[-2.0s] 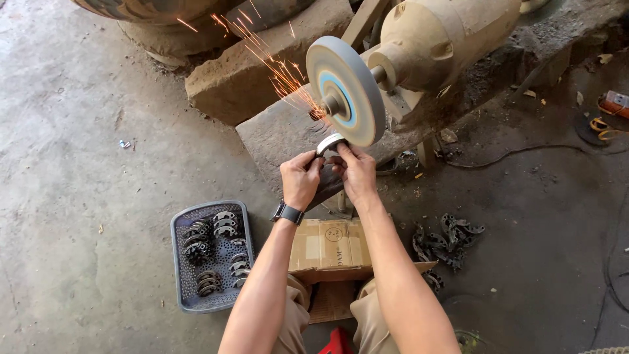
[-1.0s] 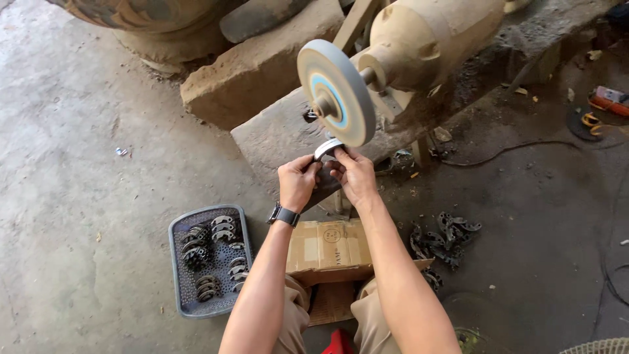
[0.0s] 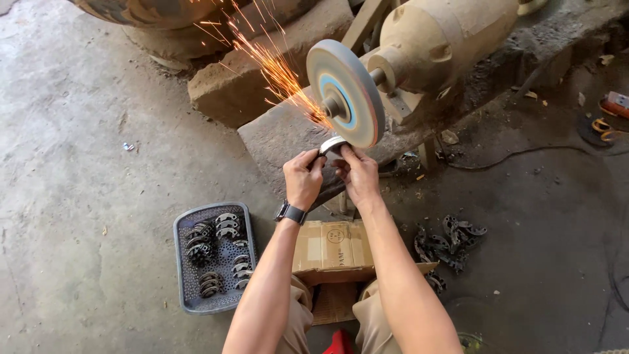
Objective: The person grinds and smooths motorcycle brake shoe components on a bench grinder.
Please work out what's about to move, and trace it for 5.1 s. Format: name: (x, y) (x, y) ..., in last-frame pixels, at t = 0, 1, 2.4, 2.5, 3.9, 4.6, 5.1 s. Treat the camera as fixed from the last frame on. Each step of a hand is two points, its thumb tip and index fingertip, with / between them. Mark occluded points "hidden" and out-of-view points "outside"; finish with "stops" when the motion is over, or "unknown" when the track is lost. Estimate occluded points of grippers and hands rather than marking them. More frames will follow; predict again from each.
curved metal brake shoe: (332, 144) (367, 148) (352, 145) (350, 144) (366, 149) (359, 145) (361, 146)
left hand: (323, 157)/(320, 151) (357, 155)/(354, 163) (349, 159)/(351, 156) (338, 161)/(337, 155) (360, 151)/(361, 148) (351, 158)/(350, 152) (359, 155)/(361, 154)
right hand: (345, 148)/(341, 143) (383, 142)/(377, 139) (368, 140)/(362, 138) (363, 145)/(357, 143) (383, 136)/(377, 134) (376, 143)/(371, 139) (378, 137)/(372, 136)

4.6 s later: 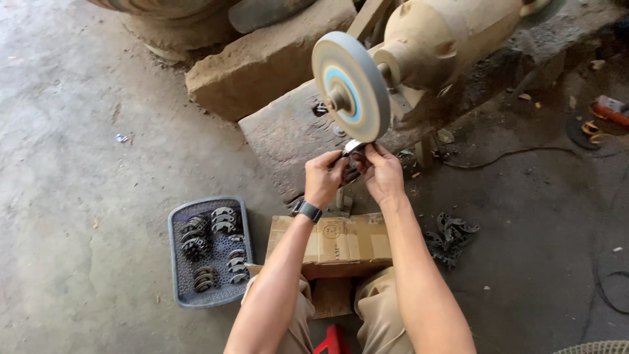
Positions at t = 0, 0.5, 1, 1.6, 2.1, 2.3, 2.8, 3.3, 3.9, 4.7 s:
curved metal brake shoe: (354, 147) (357, 147) (345, 144) (360, 149) (356, 149) (358, 150) (340, 149) (347, 149) (338, 141) (338, 144)
left hand: (346, 159)/(346, 153) (354, 156)/(356, 155) (340, 162)/(339, 155) (354, 152)/(355, 153) (351, 151)/(350, 148) (354, 152)/(353, 154) (328, 163)/(327, 155) (337, 152)/(335, 147) (327, 151)/(326, 144) (327, 158)/(324, 149)
right hand: (370, 144)/(365, 140) (372, 138)/(367, 137) (358, 141)/(352, 142) (376, 140)/(370, 136) (372, 141)/(368, 137) (373, 137)/(370, 129) (352, 150)/(345, 147) (362, 148)/(357, 145) (352, 148)/(346, 145) (348, 147)/(343, 141)

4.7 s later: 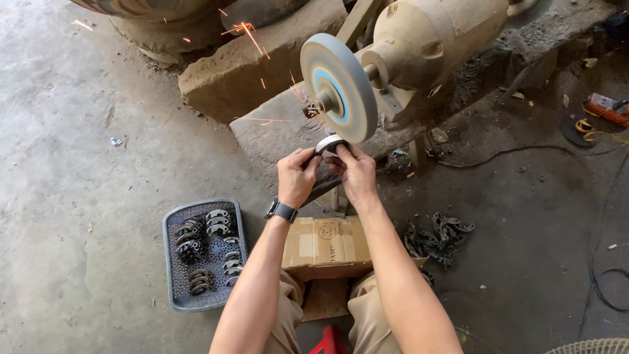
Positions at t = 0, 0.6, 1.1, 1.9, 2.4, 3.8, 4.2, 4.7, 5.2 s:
curved metal brake shoe: (330, 144) (316, 151) (327, 144) (318, 140) (327, 145) (320, 143) (324, 144) (321, 149) (325, 145)
left hand: (320, 158)/(317, 149) (302, 167)/(300, 157) (317, 162)/(315, 154) (306, 156)/(302, 149) (317, 162)/(317, 155) (308, 160)/(305, 152) (315, 159)/(310, 151) (305, 162)/(302, 153) (317, 159)/(314, 152)
right hand: (341, 147)/(336, 141) (325, 154)/(319, 150) (336, 147)/(332, 141) (327, 143)/(324, 138) (338, 148)/(335, 141) (330, 147)/(326, 141) (336, 147)/(332, 140) (332, 154)/(326, 150) (341, 147)/(338, 142)

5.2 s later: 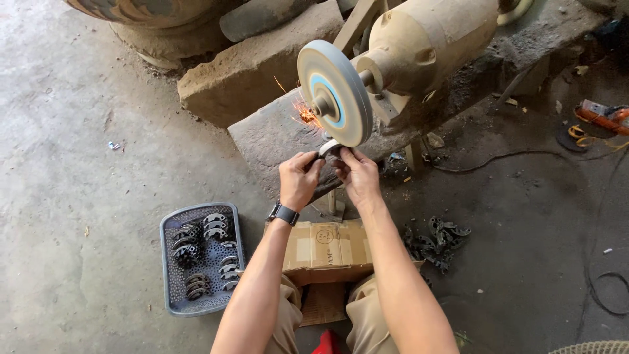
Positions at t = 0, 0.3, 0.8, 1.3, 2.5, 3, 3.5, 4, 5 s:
curved metal brake shoe: (329, 148) (326, 145) (336, 151) (354, 152) (340, 148) (346, 146) (328, 148) (270, 202) (337, 158)
short dark metal rod: hidden hidden hidden hidden hidden hidden hidden (270, 227) (315, 172)
left hand: (322, 161)/(318, 154) (318, 156)/(314, 149) (321, 161)/(318, 152) (339, 149)/(340, 153) (327, 162)/(325, 153) (332, 151)/(333, 144) (315, 164)/(313, 158) (272, 233)/(273, 223) (323, 173)/(322, 170)
right hand: (345, 150)/(342, 145) (341, 147)/(337, 144) (347, 155)/(342, 150) (367, 157)/(359, 155) (351, 151)/(346, 147) (357, 148)/(352, 145) (337, 147)/(332, 147) (278, 191)/(272, 199) (347, 160)/(341, 156)

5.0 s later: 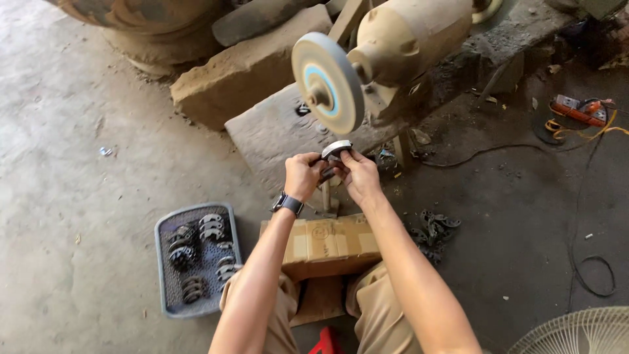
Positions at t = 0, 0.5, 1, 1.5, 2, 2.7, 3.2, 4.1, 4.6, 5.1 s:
curved metal brake shoe: (336, 148) (327, 142) (324, 142) (324, 142) (313, 146) (324, 144) (322, 141) (333, 146) (272, 168) (175, 254)
short dark metal rod: (316, 161) (311, 158) (305, 157) (306, 156) (294, 161) (306, 161) (304, 156) (279, 176) (264, 189) (206, 216)
left hand: (323, 161)/(322, 159) (320, 157)/(318, 151) (314, 156)/(312, 149) (315, 154)/(312, 147) (302, 160)/(299, 153) (316, 159)/(313, 152) (315, 152)/(311, 144) (322, 154)/(322, 146) (270, 194)/(270, 179) (187, 261)/(185, 261)
right hand: (346, 151)/(339, 148) (337, 146)/(332, 144) (333, 145)/(329, 142) (335, 146)/(331, 143) (322, 151)/(318, 148) (334, 147)/(329, 142) (334, 144)/(330, 141) (346, 149)/(342, 145) (279, 162)/(271, 165) (207, 218)/(204, 216)

